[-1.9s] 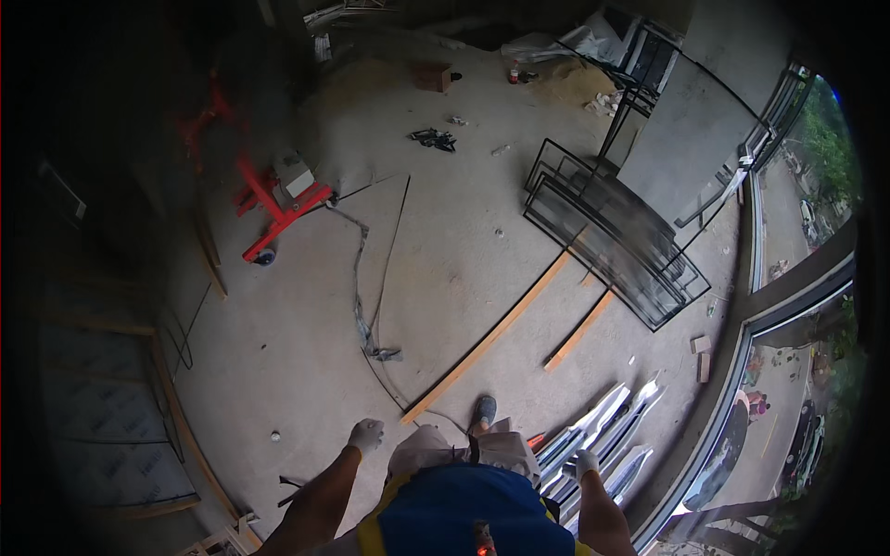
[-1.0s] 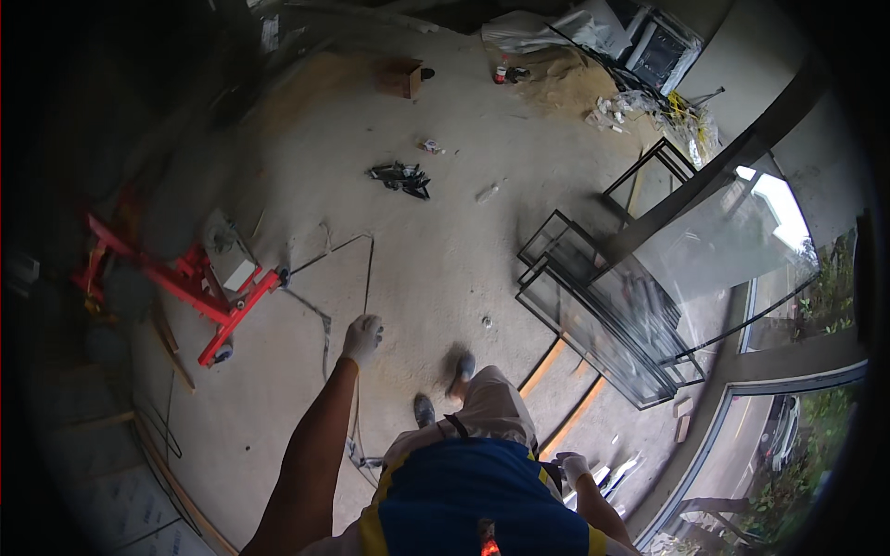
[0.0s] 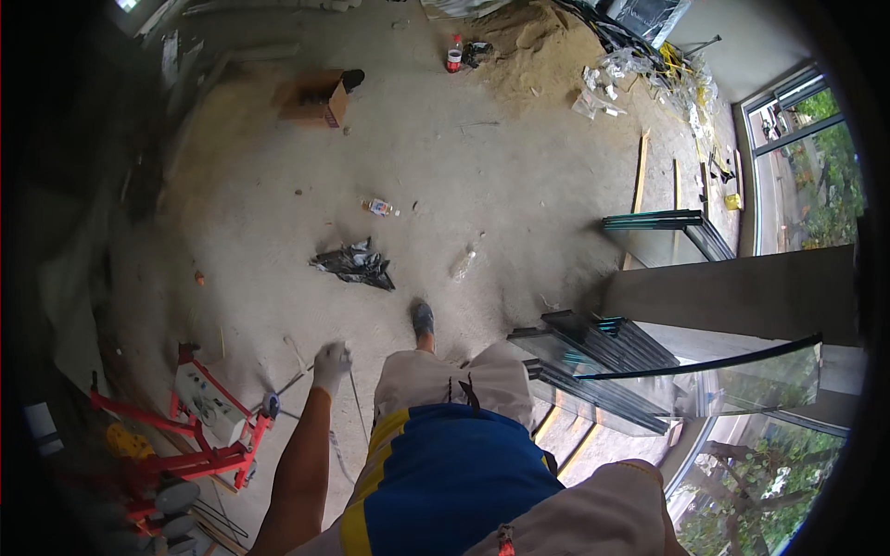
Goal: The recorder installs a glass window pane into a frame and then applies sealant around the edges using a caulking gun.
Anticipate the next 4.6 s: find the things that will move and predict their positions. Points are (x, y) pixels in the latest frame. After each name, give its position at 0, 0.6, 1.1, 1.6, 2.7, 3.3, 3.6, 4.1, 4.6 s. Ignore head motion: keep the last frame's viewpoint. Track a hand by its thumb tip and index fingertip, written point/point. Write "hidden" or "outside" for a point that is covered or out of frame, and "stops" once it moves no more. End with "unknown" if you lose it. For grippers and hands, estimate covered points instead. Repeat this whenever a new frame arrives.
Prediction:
black-edged glass pane: (667, 229) (667, 229) (667, 229) (667, 229) (667, 229) (667, 229) (667, 229) (679, 267) (719, 244)
lit cigarette: (506, 541) (585, 58) (553, 66) (688, 97) hidden hidden hidden hidden hidden
left hand: (343, 351)/(347, 355) (351, 298)/(352, 306) (373, 229)/(374, 237) (433, 68)/(431, 72) (615, 72)/(612, 70) (685, 119)/(681, 119) (689, 116)/(684, 113) (742, 230)/(738, 229) (747, 284)/(742, 292)
right hand: outside (705, 115)/outside (557, 78)/(547, 73) (684, 92)/(687, 101) (738, 123)/(746, 140) (661, 240)/(635, 233) (658, 235)/(637, 228) (653, 223)/(640, 214) (666, 217)/(651, 210)

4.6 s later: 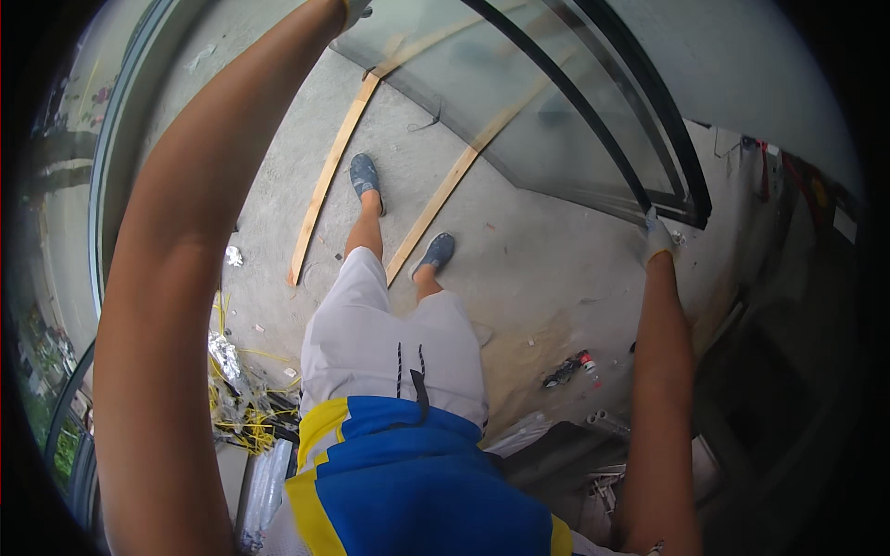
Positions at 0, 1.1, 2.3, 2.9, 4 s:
black-edged glass pane: (501, 104) (384, 164) (374, 148) (382, 175) (442, 325)
left hand: outside (301, 140)/(311, 147) (232, 53)/(215, 83) (214, 62)/(204, 77) (545, 240)/(534, 229)
right hand: (649, 204)/(640, 214) (537, 309)/(532, 308) (558, 299)/(559, 314) (547, 284)/(541, 303) (436, 489)/(430, 495)

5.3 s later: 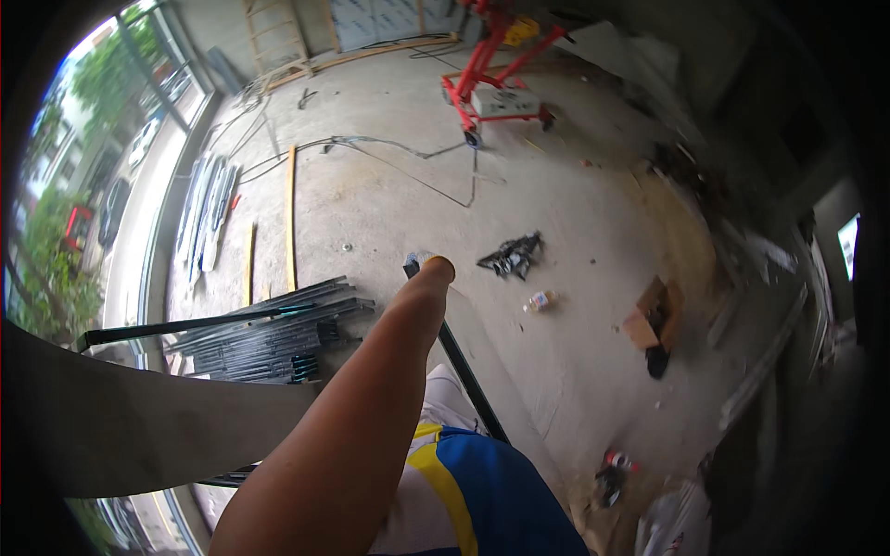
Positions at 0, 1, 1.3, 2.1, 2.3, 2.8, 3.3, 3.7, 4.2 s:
black-edged glass pane: (494, 382) (374, 165) (350, 138) (291, 99) (281, 97) (263, 89) (245, 80) (237, 82) (225, 79)
left hand: (428, 287)/(427, 282) (286, 165)/(285, 172) (254, 178)/(253, 187) (239, 168)/(241, 179) (247, 160)/(251, 169) (245, 129)/(249, 134) (246, 108)/(251, 111) (232, 108)/(234, 113) (222, 95)/(224, 98)
right hand: (591, 486)/(592, 490) (544, 188)/(559, 201) (470, 105)/(484, 110) (327, 60)/(331, 63) (308, 62)/(311, 63) (276, 63)/(278, 64) (246, 60)/(248, 62) (245, 59)/(248, 60) (228, 63)/(230, 65)

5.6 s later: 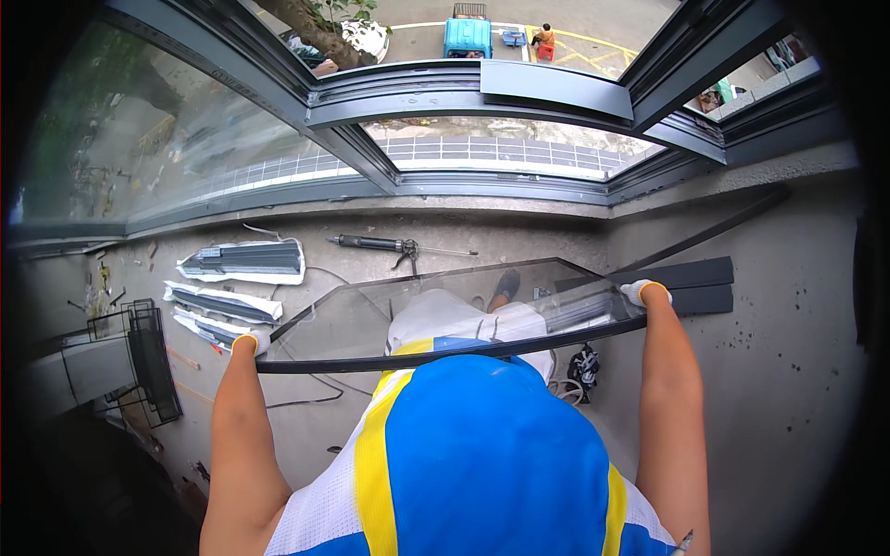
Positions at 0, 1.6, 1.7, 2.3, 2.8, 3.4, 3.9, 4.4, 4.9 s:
black-edged glass pane: (452, 313) (479, 255) (478, 255) (482, 253) (483, 250) (483, 252) (485, 240) (438, 235) (420, 250)
left hand: (265, 337)/(264, 336) (328, 262)/(328, 267) (328, 260)/(328, 266) (339, 254)/(341, 259) (343, 253)/(343, 258) (348, 254)/(344, 251) (375, 215)/(380, 230) (456, 228)/(437, 250) (463, 233)/(457, 253)
right hand: (624, 287)/(638, 292) (639, 258)/(653, 268) (639, 258)/(654, 268) (635, 258)/(651, 267) (632, 256)/(648, 263) (638, 258)/(651, 265) (643, 246)/(643, 253) (569, 214)/(572, 201) (515, 193)/(518, 173)

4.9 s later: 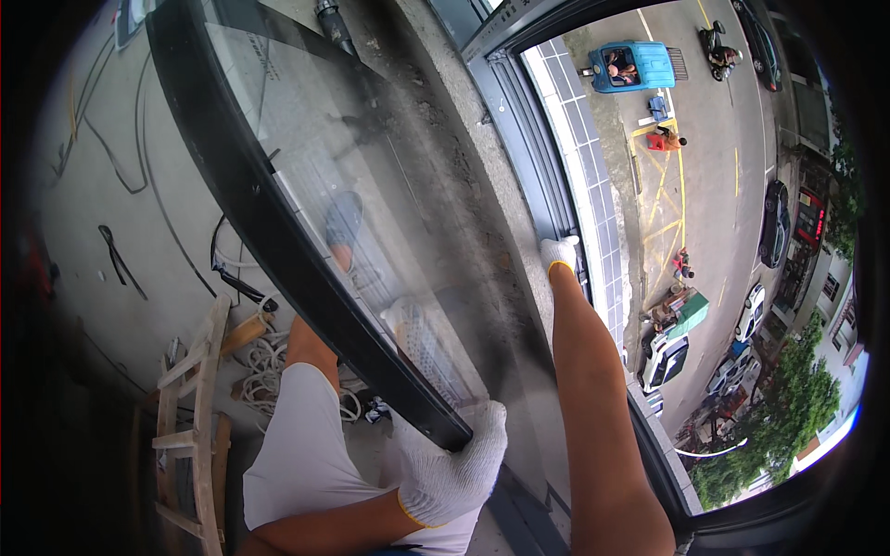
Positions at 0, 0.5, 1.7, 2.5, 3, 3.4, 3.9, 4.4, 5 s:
black-edged glass pane: (382, 257) (356, 234) (430, 302) (482, 312) (476, 310) (448, 305) (441, 285) (454, 316) (443, 324)
left hand: (497, 407)/(434, 368) (481, 416)/(418, 378) (452, 434)/(391, 390) (491, 360)/(421, 310) (490, 364)/(420, 311) (485, 372)/(412, 316) (491, 377)/(398, 318) (460, 336)/(370, 281) (266, 35)/(221, 60)
right hand: (547, 248)/(576, 237) (518, 160)/(545, 128) (560, 303)/(587, 287) (569, 341)/(586, 338) (561, 295)/(582, 281) (556, 272)/(579, 263) (541, 451)/(542, 461) (534, 440)/(527, 449) (529, 441)/(520, 446)

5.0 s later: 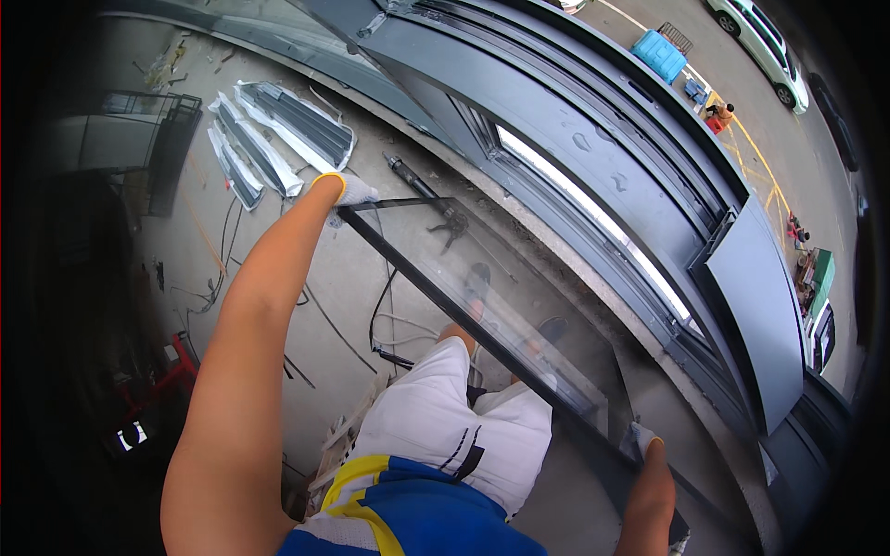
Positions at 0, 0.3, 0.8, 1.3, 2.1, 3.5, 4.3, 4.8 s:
black-edged glass pane: (501, 306) (504, 313) (503, 328) (514, 364) (545, 352) (571, 337) (586, 321) (594, 326)
left hand: (375, 197)/(360, 209) (370, 208)/(363, 209) (331, 207)/(331, 207) (298, 206)/(299, 206) (336, 202)/(333, 204) (350, 170)/(352, 171) (364, 154)/(366, 156) (367, 153)/(366, 156)
right hand: (633, 421)/(629, 432) (631, 422)/(623, 434) (644, 438)/(644, 450) (649, 475)/(650, 481) (672, 475)/(669, 484) (685, 462)/(681, 474) (693, 457)/(690, 466) (699, 459)/(696, 466)

